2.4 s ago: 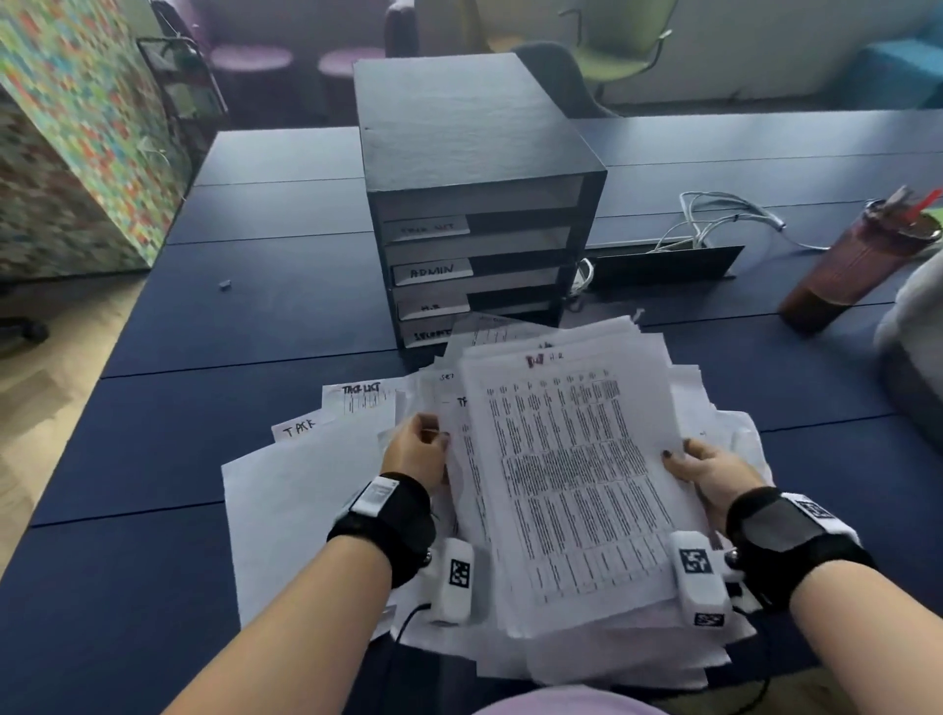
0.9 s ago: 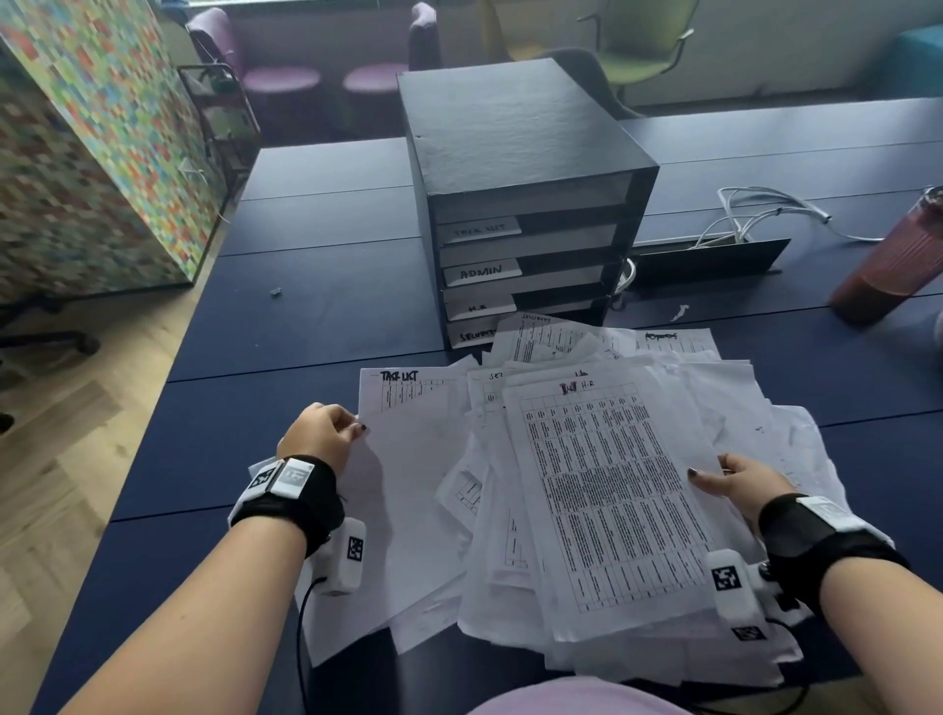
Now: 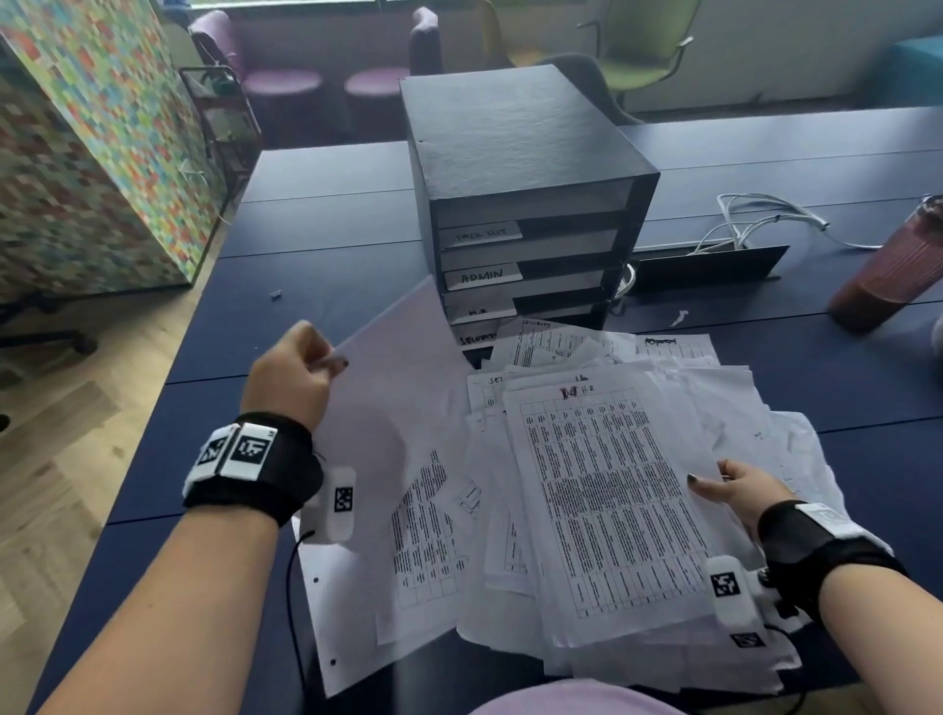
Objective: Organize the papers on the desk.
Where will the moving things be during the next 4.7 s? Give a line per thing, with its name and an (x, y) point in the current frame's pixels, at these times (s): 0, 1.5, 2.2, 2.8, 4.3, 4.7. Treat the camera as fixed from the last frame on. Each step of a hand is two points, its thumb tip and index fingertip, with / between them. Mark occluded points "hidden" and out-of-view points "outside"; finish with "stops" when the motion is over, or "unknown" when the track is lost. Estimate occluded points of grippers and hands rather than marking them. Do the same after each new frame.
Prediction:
stack of printed sheets marked H.R.: (607, 498) (684, 447) (602, 483) (604, 484) stops
printed sheet with small Admin heading: (395, 427) (471, 452) hidden hidden hidden hidden
sheet with bold TASK LIST heading: (412, 400) (412, 400) (421, 481) (413, 464) hidden hidden
Security sheet with blue IT mark: hidden (313, 509) (313, 509) hidden (409, 536) (403, 542)
left hand: (344, 357)/(327, 363) (380, 457)/(399, 427) (398, 470)/(401, 434) (367, 432)/(380, 424) (396, 449)/(377, 442) (394, 462)/(373, 457)
right hand: (684, 483)/(691, 482) (774, 449)/(769, 434) (678, 464)/(674, 460) (690, 482)/(685, 468) (691, 476)/(687, 473) (686, 493)/(685, 478)

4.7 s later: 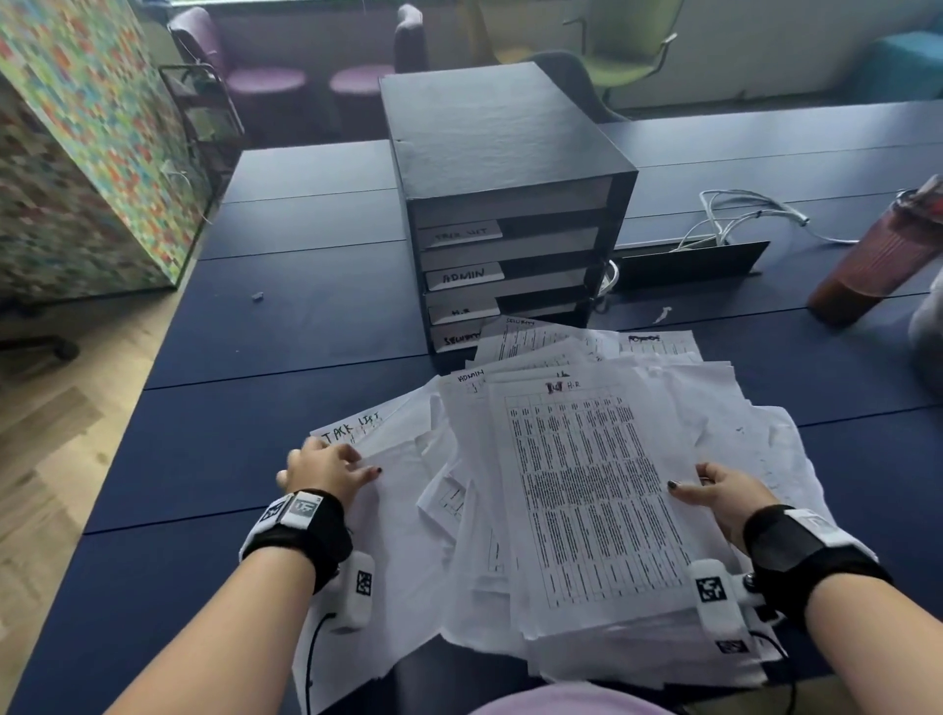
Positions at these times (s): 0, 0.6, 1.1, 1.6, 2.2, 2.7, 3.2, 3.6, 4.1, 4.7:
stack of printed sheets marked H.R.: (589, 489) (587, 488) (586, 490) (631, 454) (650, 465) (691, 412) (648, 371) (595, 467) (580, 479) (599, 475)
Security sheet with blue IT mark: (386, 545) (367, 502) (555, 307) (522, 500) (501, 472) (474, 497) (501, 461) hidden hidden hidden
sheet with large thin TASK LIST heading: (354, 427) (354, 427) (354, 427) (354, 427) (354, 427) (354, 427) (354, 427) (405, 498) (401, 487) (420, 287)
left hand: (377, 465)/(356, 461) (319, 442)/(300, 445) (462, 308)/(458, 308) (405, 472)/(432, 457) (382, 389)/(385, 401) (368, 420)/(365, 430) (438, 394)/(438, 400) (352, 435)/(322, 431) (332, 403)/(342, 406) (258, 195)/(284, 206)
right hand: (669, 490)/(668, 475) (668, 486)/(671, 477) (665, 488)/(669, 478) (671, 487)/(672, 473) (692, 476)/(693, 463) (771, 437)/(768, 421) (746, 369)/(732, 351) (686, 455)/(676, 441) (650, 483)/(654, 476) (680, 471)/(678, 456)

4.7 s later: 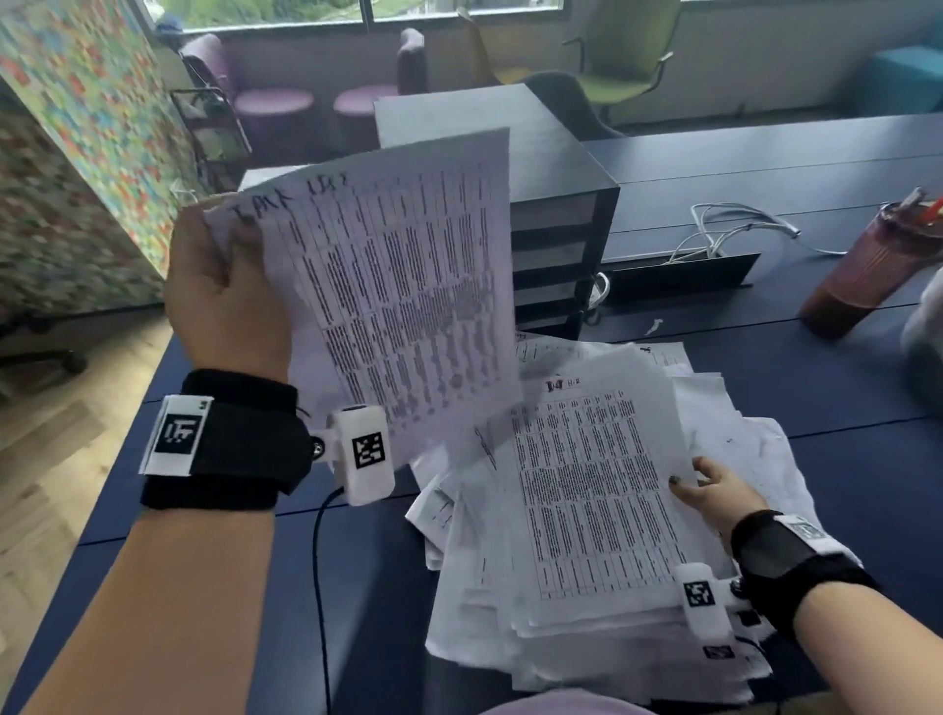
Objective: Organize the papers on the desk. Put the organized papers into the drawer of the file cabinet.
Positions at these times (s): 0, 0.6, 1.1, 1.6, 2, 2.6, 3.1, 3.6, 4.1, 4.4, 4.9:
stack of printed sheets marked H.R.: (589, 486) (701, 418) (650, 405) (609, 409) (609, 405) (590, 382) (586, 386) (588, 390) (579, 468) (568, 467) (541, 384)
sheet with large thin TASK LIST heading: (395, 302) (510, 493) (555, 513) stops
left hand: (241, 216)/(267, 226) (399, 442)/(420, 420) (518, 400)/(488, 346) (481, 414)/(476, 391) (479, 394)/(477, 374) (488, 371)/(459, 352) (451, 364)/(460, 352) (458, 405)/(465, 379) (453, 409)/(465, 383) (436, 409)/(432, 404) (457, 414)/(452, 398)
right hand: (669, 482)/(668, 468) (787, 405)/(794, 410) (674, 344)/(661, 330) (748, 399)/(754, 370) (752, 413)/(753, 401) (712, 397)/(724, 399) (708, 406)/(718, 401) (706, 386)/(706, 389) (653, 399)/(639, 376) (640, 419)/(633, 412) (625, 396)/(616, 394)

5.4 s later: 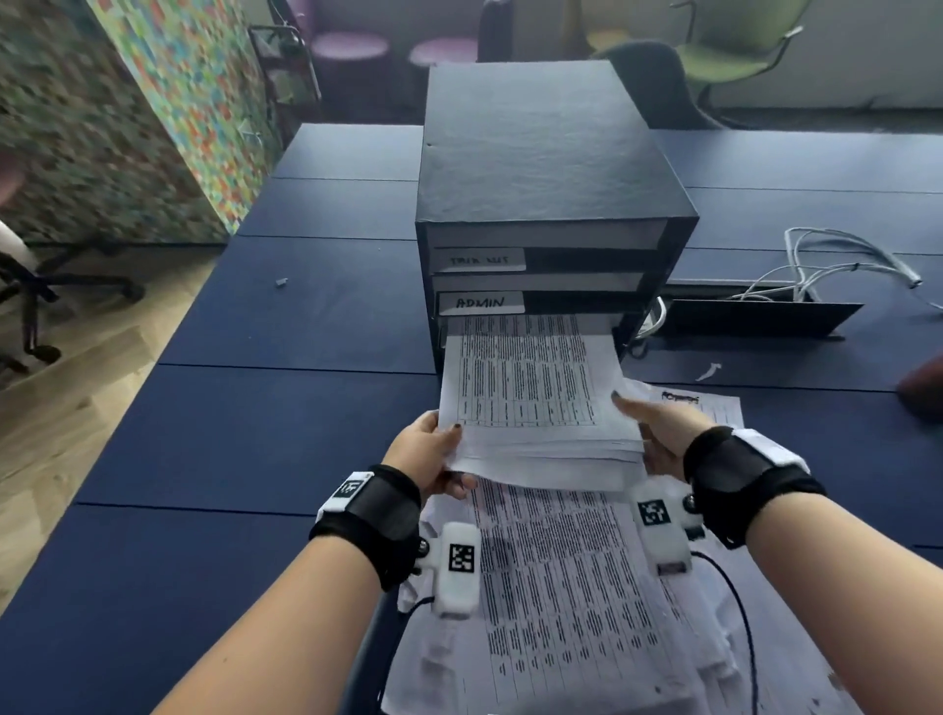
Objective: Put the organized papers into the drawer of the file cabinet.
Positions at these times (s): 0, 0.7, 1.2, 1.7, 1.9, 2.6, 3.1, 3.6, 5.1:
stack of printed sheets marked H.R.: (533, 376) (526, 330) (523, 330) hidden hidden hidden hidden hidden hidden
sheet with large thin TASK LIST heading: (560, 568) (560, 568) (560, 568) (560, 568) (560, 568) (560, 568) (560, 568) (567, 574) (585, 597)
left hand: (461, 428)/(469, 423) (477, 356)/(480, 341) (473, 371)/(480, 339) (481, 351)/(478, 328) (477, 360)/(476, 333) (440, 487)/(446, 470) (457, 532)/(438, 480) (471, 498)/(468, 494) (469, 491)/(487, 483)
right hand: (607, 398)/(627, 421) (596, 345)/(600, 334) (574, 375)/(574, 331) (556, 358)/(565, 321) (556, 359)/(566, 323) (641, 500)/(643, 479) (638, 570)/(645, 517) (633, 546)/(639, 511) (651, 520)/(657, 510)

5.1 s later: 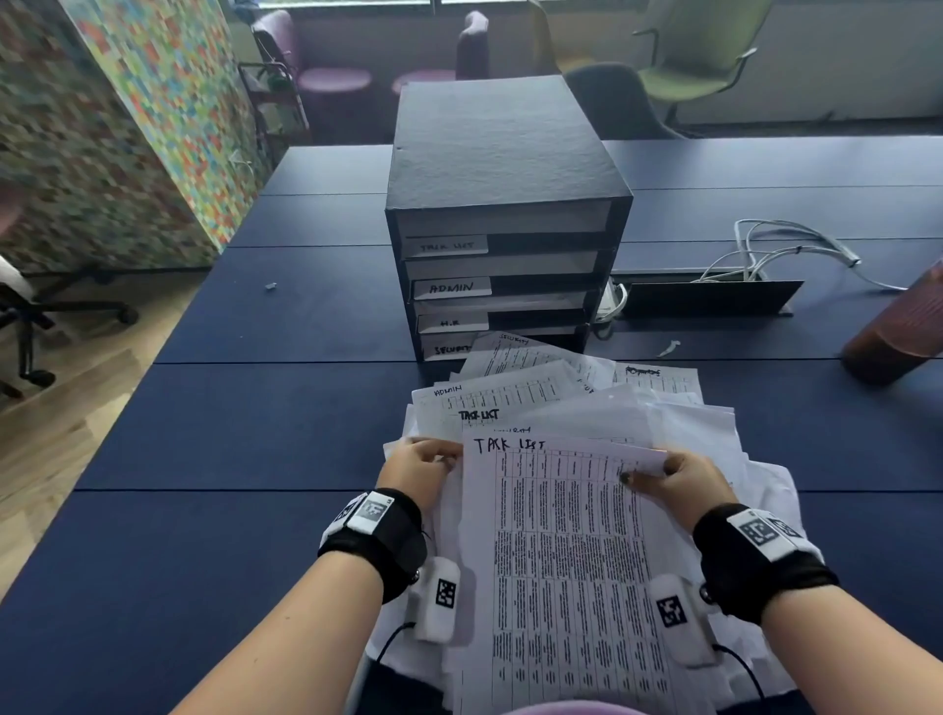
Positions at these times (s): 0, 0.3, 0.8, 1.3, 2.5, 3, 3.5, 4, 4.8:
sheet with bold TASK LIST heading: (508, 413) (512, 410) (450, 387) (466, 355) (574, 420) (581, 423) (614, 399) (587, 415) (595, 423)
sheet with large thin TASK LIST heading: (563, 560) (571, 560) (591, 536) (593, 519) (597, 552) (608, 556) (621, 535) (619, 552) (627, 551)
left hand: (447, 458)/(464, 450) (462, 452)/(453, 448) (362, 338)/(371, 345) (357, 321)/(364, 319) (432, 447)/(420, 427) (448, 448)/(458, 447) (464, 459)/(463, 426) (477, 475)/(491, 458) (475, 473)/(463, 477)
right hand: (614, 475)/(620, 467) (621, 474)/(623, 469) (647, 456)/(663, 450) (653, 424)/(650, 426) (664, 501)/(661, 477) (669, 493)/(672, 476) (698, 482)/(699, 467) (682, 491)/(683, 479) (690, 495)/(694, 485)

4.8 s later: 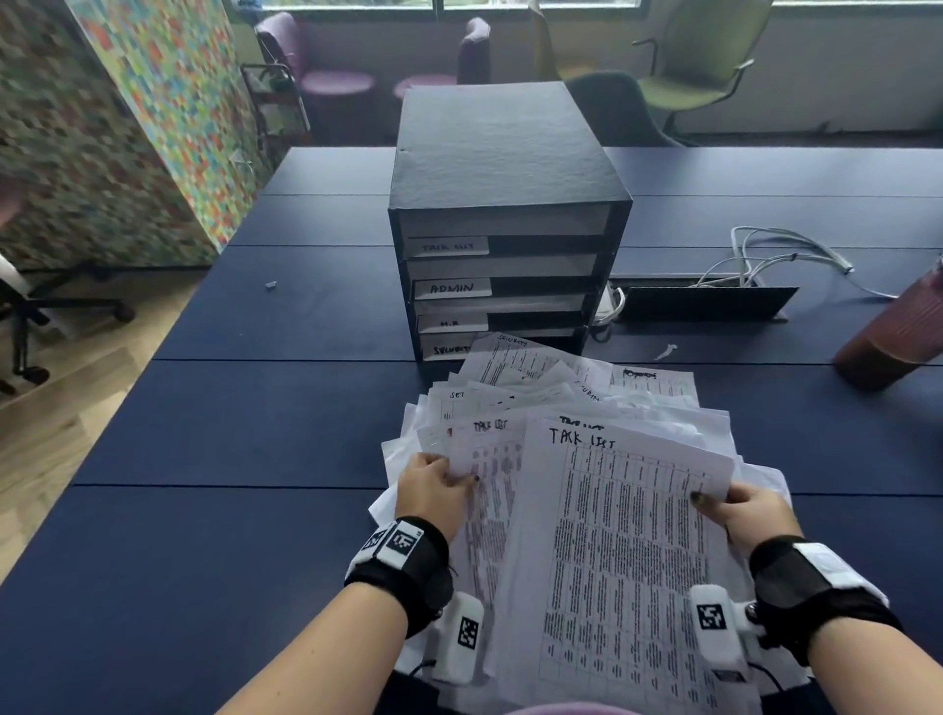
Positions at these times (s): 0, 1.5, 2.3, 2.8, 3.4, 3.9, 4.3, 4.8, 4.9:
sheet with bold TASK LIST heading: (592, 425) (577, 372) (600, 428) hidden hidden hidden hidden hidden hidden
sheet with large thin TASK LIST heading: (622, 553) (594, 506) (630, 559) stops
left hand: (473, 472)/(461, 476) (483, 416)/(501, 409) (435, 451)/(426, 438) (485, 442)/(486, 434) (519, 478)/(516, 462) (513, 469)/(451, 418) (514, 466)/(457, 414) (522, 465)/(502, 432) (524, 473)/(509, 440)
right hand: (686, 497)/(689, 487) (657, 420)/(664, 421) (689, 488)/(695, 473) (687, 484)/(693, 480) (689, 495)/(691, 483) (700, 506)/(690, 482) (689, 499)/(691, 482) (699, 506)/(686, 482) (702, 507)/(688, 484)

